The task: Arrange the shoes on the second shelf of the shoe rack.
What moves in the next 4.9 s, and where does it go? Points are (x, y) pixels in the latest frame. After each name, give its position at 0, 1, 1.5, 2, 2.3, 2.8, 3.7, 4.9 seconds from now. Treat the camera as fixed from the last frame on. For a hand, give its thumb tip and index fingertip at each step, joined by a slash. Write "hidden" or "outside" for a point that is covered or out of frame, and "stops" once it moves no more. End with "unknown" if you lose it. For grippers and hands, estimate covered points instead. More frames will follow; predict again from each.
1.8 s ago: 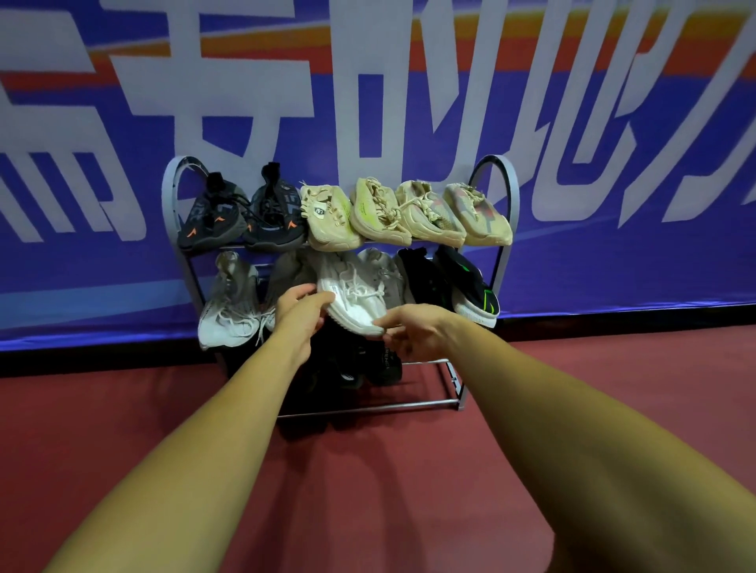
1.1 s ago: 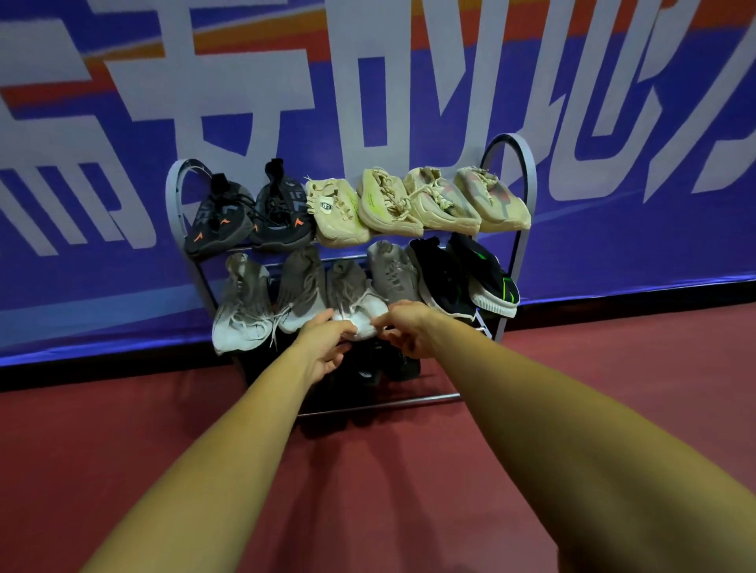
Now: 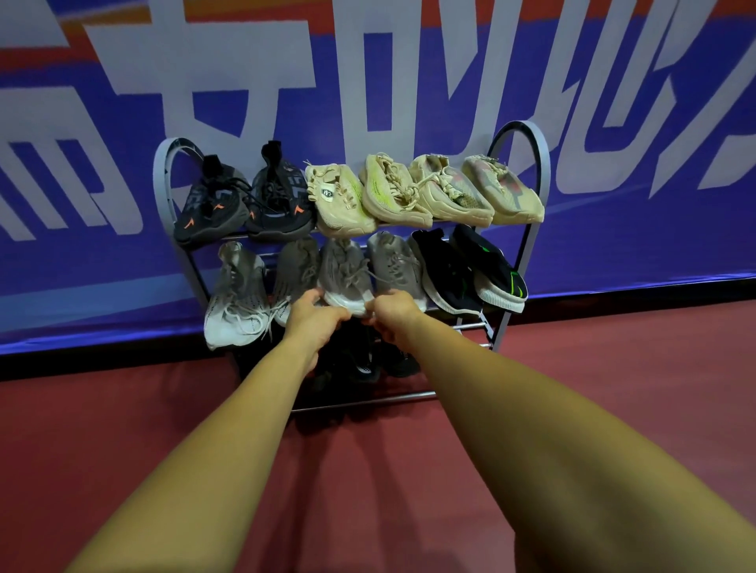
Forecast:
black sneaker with green accents: (490, 268) (492, 263) (491, 267) (474, 265) (443, 268) (432, 282) (388, 280) (457, 272)
left hand: (350, 311)/(329, 286) (460, 312)/(459, 303) (467, 309)/(468, 300) (478, 266)/(455, 294) (444, 272)/(434, 286) (404, 285)/(401, 296) (405, 281)/(395, 292) (468, 307)/(431, 290)
right hand: (370, 309)/(369, 306) (491, 298)/(496, 313) (509, 295)/(505, 294) (478, 291)/(483, 293) (454, 293)/(454, 308) (463, 273)/(459, 290) (429, 293)/(432, 302) (499, 319)/(503, 309)

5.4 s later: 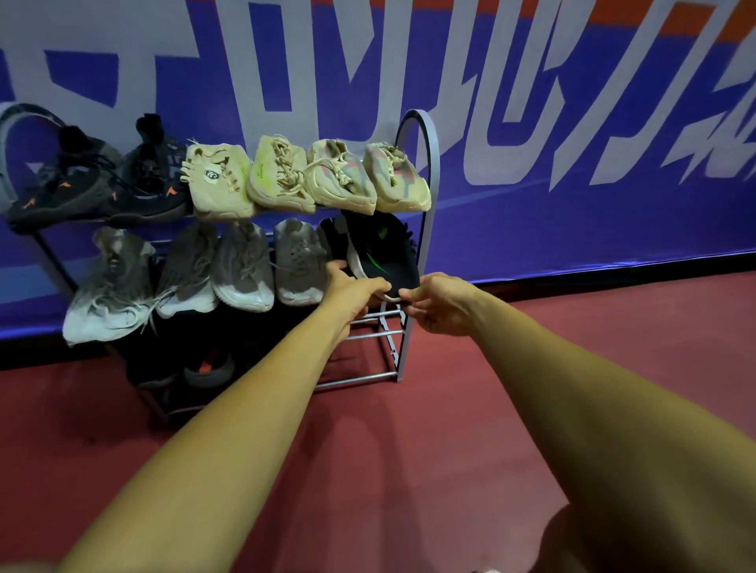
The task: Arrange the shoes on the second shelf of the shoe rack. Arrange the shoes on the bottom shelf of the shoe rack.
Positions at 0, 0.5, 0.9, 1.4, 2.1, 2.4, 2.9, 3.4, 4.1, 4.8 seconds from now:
dark grey shoe with red heel tab: (209, 357) (209, 357) (209, 357) (209, 357) (209, 357) (209, 357) (209, 357) (201, 358) (200, 392) (196, 406)
left hand: (393, 283)/(355, 267) (394, 283)/(374, 275) (395, 284)/(375, 269) (366, 298)/(359, 283) (224, 367)/(226, 354) (187, 376)/(183, 362) (160, 390)/(164, 371) (178, 391)/(180, 368) (173, 405)/(184, 386) (183, 397)/(201, 371)
right hand: (401, 298)/(406, 294) (406, 289)/(407, 285) (402, 280)/(412, 279) (397, 293)/(414, 302) (263, 348)/(282, 345) (214, 361)/(232, 359) (189, 367)/(235, 345) (206, 366)/(212, 368) (224, 380)/(219, 383) (208, 379)/(207, 385)

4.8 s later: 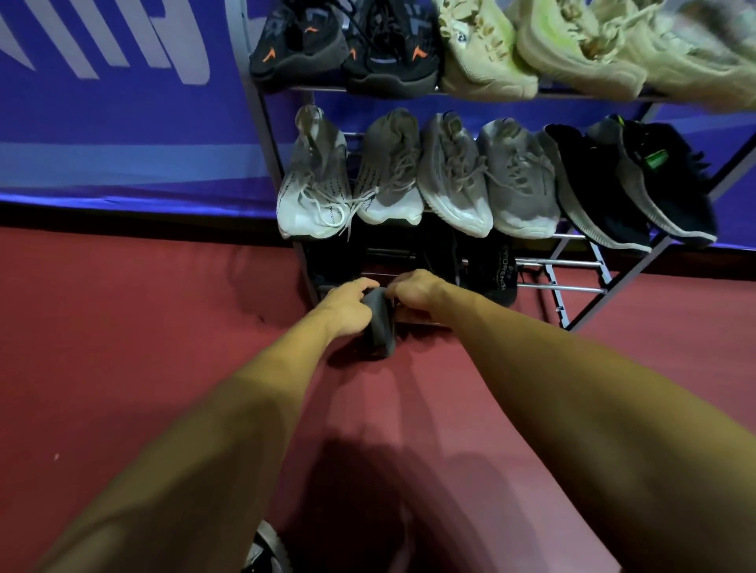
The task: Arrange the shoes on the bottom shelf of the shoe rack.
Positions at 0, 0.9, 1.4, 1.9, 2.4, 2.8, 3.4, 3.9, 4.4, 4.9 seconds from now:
dark grey shoe with red heel tab: (374, 323) (418, 324) (411, 311) (395, 293) (379, 269) (379, 257) (382, 264) stops
black shoe with white pattern: (490, 271) (490, 271) (490, 271) (490, 271) (490, 271) (490, 271) (490, 271) (490, 271) (502, 271) (516, 280)
left hand: (364, 310)/(378, 286) (408, 321)/(389, 322) (395, 322)/(394, 308) (391, 315)/(384, 278) (371, 290)/(362, 247) (392, 277)/(365, 255) (374, 288)/(360, 265) (442, 303)/(427, 273) (487, 288)/(476, 284) (505, 271)/(487, 262)
right hand: (388, 298)/(384, 303) (456, 324)/(469, 321) (433, 344)/(445, 330) (409, 313)/(417, 297) (385, 292)/(403, 280) (395, 276)/(403, 270) (416, 288)/(410, 281) (486, 309)/(486, 305) (504, 287)/(507, 287) (529, 299)/(533, 293)

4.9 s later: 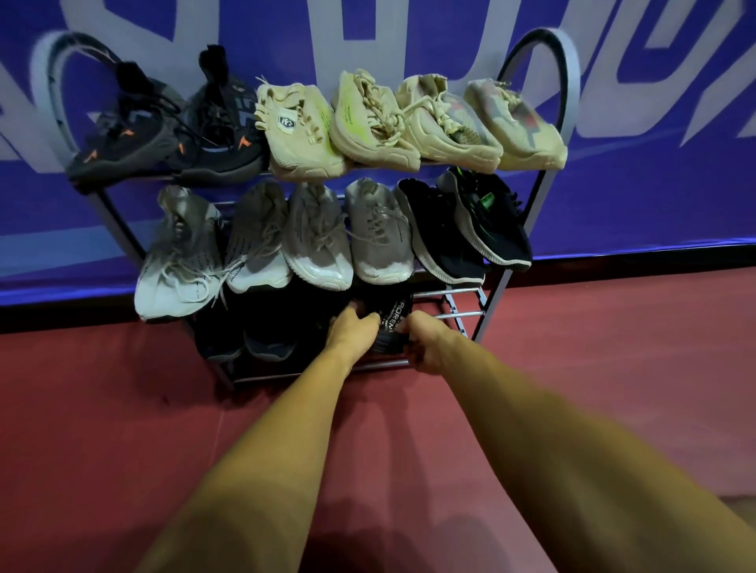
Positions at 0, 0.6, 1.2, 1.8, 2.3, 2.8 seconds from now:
black shoe with white pattern: (387, 321) (373, 366) (373, 349) (362, 341) (386, 345) (397, 324)
left hand: (380, 314)/(369, 306) (326, 370)/(351, 349) (329, 332)/(312, 347) (370, 340)/(343, 338) (380, 353)/(361, 324) (387, 344)/(370, 314)
right hand: (406, 336)/(404, 331) (418, 336)/(424, 349) (434, 350)/(435, 346) (432, 341)/(425, 351) (410, 384)/(405, 368) (407, 358)/(424, 332)

